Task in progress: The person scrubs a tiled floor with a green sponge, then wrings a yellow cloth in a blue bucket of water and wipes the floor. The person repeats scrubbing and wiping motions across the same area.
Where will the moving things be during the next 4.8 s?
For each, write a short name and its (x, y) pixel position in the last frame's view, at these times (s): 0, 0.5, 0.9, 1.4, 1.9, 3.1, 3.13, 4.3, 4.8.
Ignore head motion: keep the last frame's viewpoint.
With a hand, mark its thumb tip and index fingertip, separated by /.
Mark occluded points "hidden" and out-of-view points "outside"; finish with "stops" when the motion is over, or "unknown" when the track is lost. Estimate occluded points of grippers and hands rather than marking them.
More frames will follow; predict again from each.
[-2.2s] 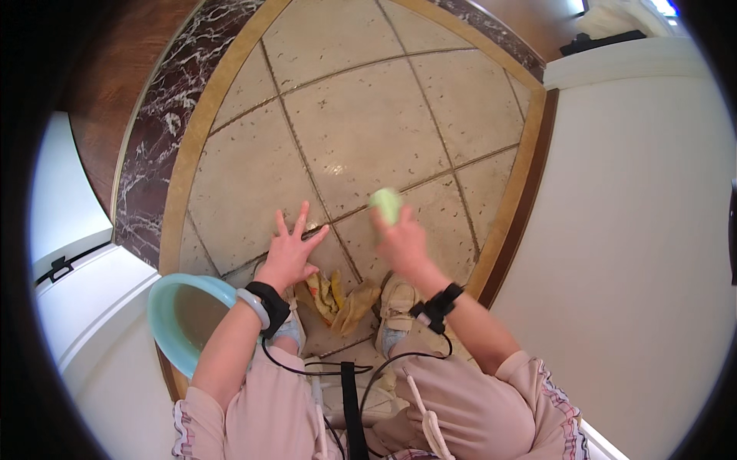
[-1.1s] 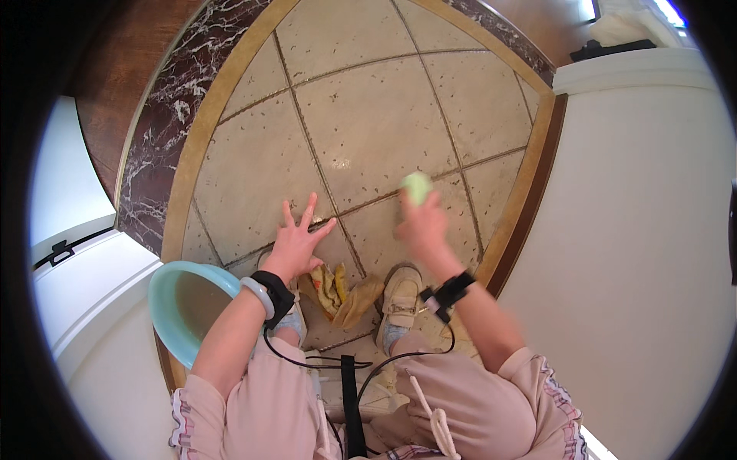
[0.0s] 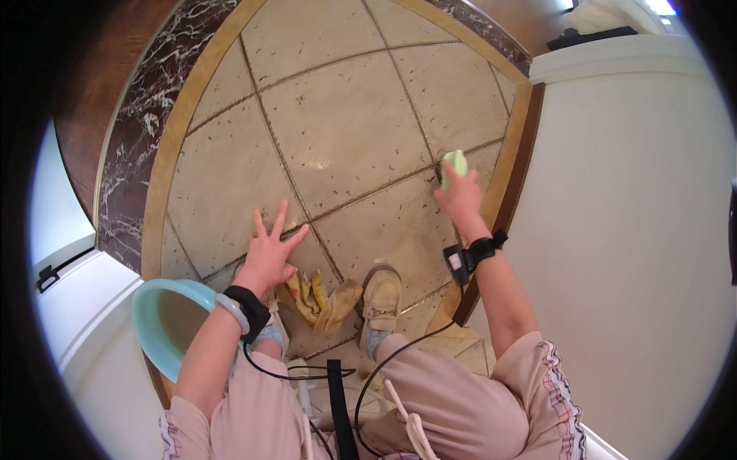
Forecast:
light green scrub brush: (454, 171) (390, 195) (370, 209) (323, 239) (349, 211) (257, 171) (261, 169) (296, 229) (272, 180)
left hand: (288, 271)/(307, 226) (286, 272)/(303, 227) (288, 272)/(307, 229) (286, 269)/(303, 227) (315, 283)/(323, 268) (265, 197)/(249, 152) (265, 197)/(251, 150) (273, 238)/(317, 231) (267, 206)/(294, 178)
right hand: (444, 192)/(445, 160) (393, 228)/(377, 195) (372, 235)/(358, 206) (335, 261)/(311, 241) (358, 239)/(339, 208) (367, 249)/(362, 210) stops

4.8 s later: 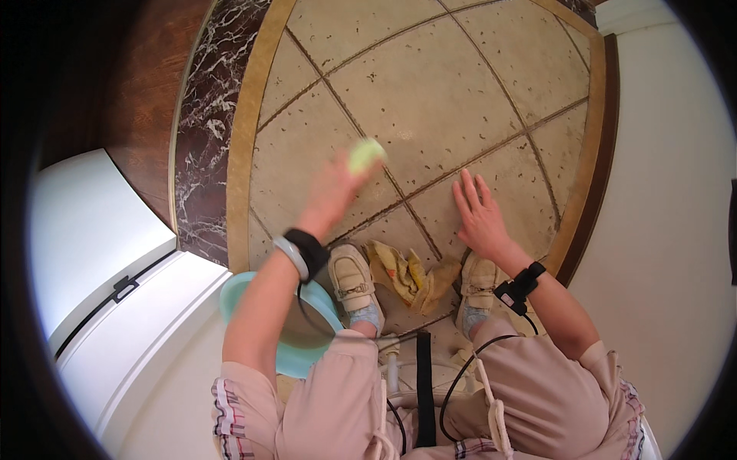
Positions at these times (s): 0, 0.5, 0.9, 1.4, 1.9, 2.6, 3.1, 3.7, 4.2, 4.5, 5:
light green scrub brush: (362, 159) (344, 139) (341, 138) (377, 166) (457, 224) (409, 220) (425, 197) (437, 196) (418, 209) (432, 198) (416, 211)
left hand: (359, 186)/(384, 155) (341, 167)/(365, 135) (337, 165)/(362, 132) (379, 200)/(390, 154) (387, 220)/(392, 176) (362, 233)/(370, 172) (360, 236)/(368, 176) (362, 231)/(373, 171) (359, 233)/(369, 174) stops
right hand: (465, 228)/(457, 183) (470, 225)/(460, 183) (469, 225)/(460, 183) (457, 218)/(462, 176) (449, 224)/(470, 179) (420, 241)/(400, 221) (428, 224)/(417, 195) (439, 217)/(432, 191) (423, 235)/(409, 204) (435, 220)/(428, 195) (422, 238)/(406, 209)

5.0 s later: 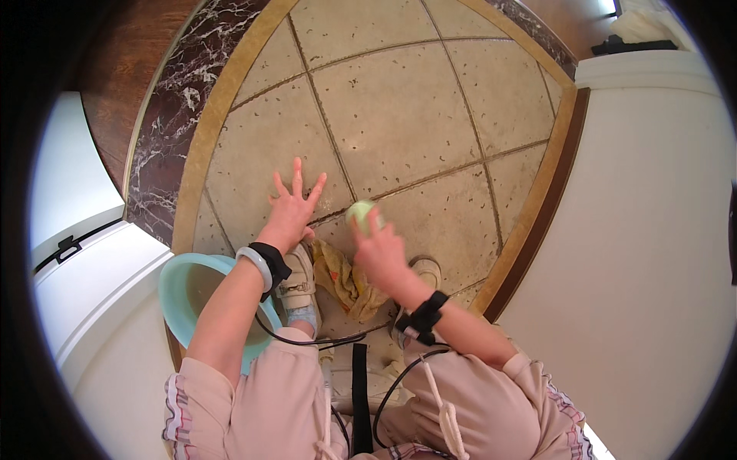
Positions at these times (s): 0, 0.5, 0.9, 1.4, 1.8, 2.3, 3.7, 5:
light green scrub brush: (365, 220) (438, 185) (434, 186) (469, 176) (465, 174) (416, 185) (488, 164) (484, 152)
right hand: (367, 247)/(356, 215) (427, 208)/(430, 176) (427, 209)/(428, 177) (456, 196)/(461, 163) (456, 189)/(462, 160) (413, 205)/(407, 177) (471, 184)/(479, 151) (474, 173)/(481, 140)

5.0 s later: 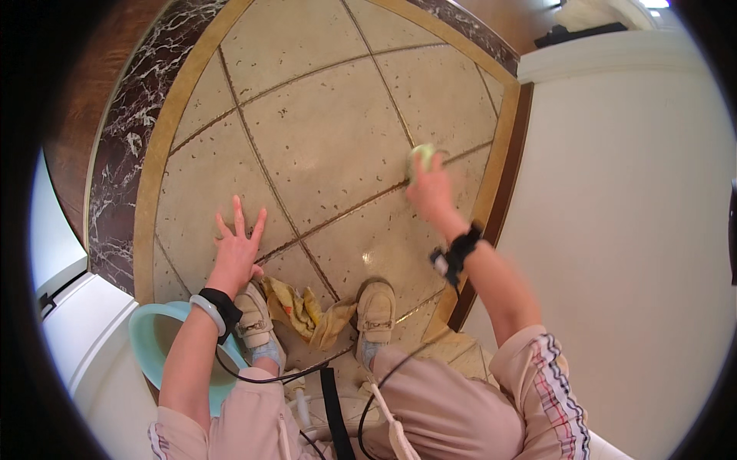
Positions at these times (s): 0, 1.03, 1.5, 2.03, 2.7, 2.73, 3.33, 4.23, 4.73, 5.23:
light green scrub brush: (421, 164) (347, 197) (341, 186) (330, 229) (418, 192) (416, 190) (431, 224) (443, 262) (440, 253) (436, 229)
right hand: (414, 187)/(416, 152) (346, 225)/(335, 198) (342, 215)/(327, 184) (340, 246)/(325, 223) (405, 212)/(406, 178) (404, 210)/(405, 176) (414, 240)/(436, 214) (423, 260)/(450, 245) (419, 254)/(445, 240) (412, 234)/(440, 215)

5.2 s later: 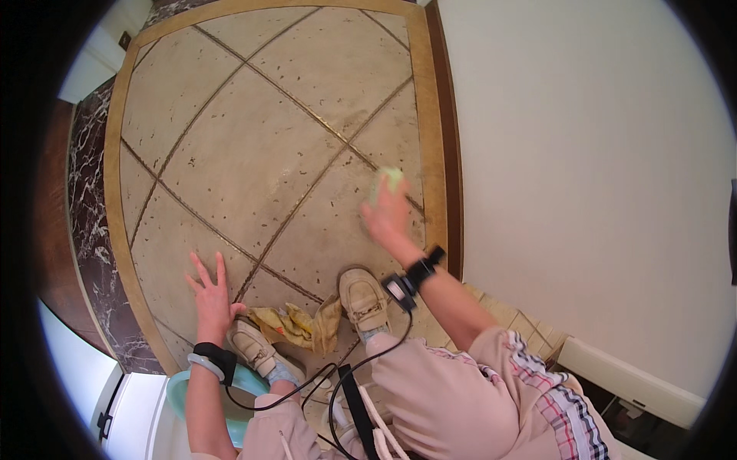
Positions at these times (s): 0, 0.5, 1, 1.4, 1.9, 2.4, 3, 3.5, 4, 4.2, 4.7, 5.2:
light green scrub brush: (387, 190) (359, 174) (352, 173) (368, 179) (351, 166) (360, 164) (333, 146) (337, 168) (345, 171) (411, 227) stops
right hand: (365, 206)/(385, 173) (351, 193)/(369, 159) (353, 193)/(370, 160) (355, 197)/(375, 166) (341, 186)/(358, 154) (338, 182)/(359, 147) (326, 170)/(339, 137) (333, 191)/(347, 155) (340, 193)/(356, 156) (391, 229)/(413, 200) (395, 231)/(417, 202) (392, 225)/(416, 199)

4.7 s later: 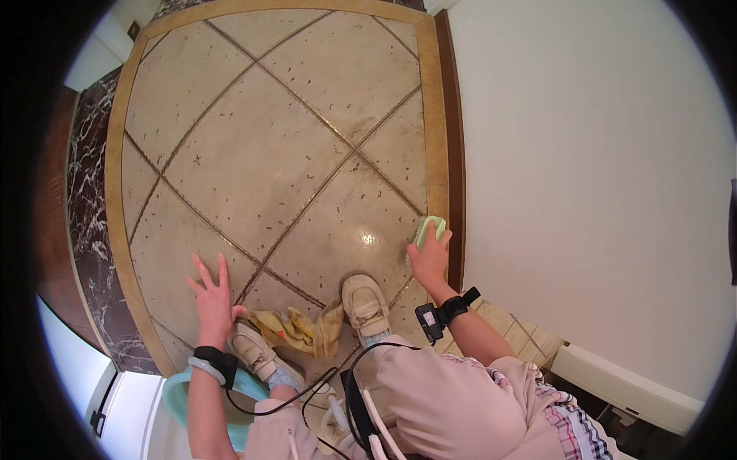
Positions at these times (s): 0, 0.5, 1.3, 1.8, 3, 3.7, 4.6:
light green scrub brush: (426, 238) (425, 235) (346, 163) (280, 260) stops
yellow cloth: (296, 330) (296, 330) (296, 330) (296, 330) (179, 443) (218, 401) (219, 425)
left hand: (237, 313)/(218, 256) (236, 312)/(219, 254) (241, 311)/(220, 254) (184, 328)/(153, 305) (213, 399)/(187, 384) (258, 393)/(231, 394) (230, 435)/(227, 429)
right hand: (404, 239)/(427, 212) (402, 233)/(427, 209) (339, 191)/(338, 153) (286, 244)/(269, 219) (198, 408)/(189, 398) (228, 372)/(209, 371) (224, 391)/(211, 376)

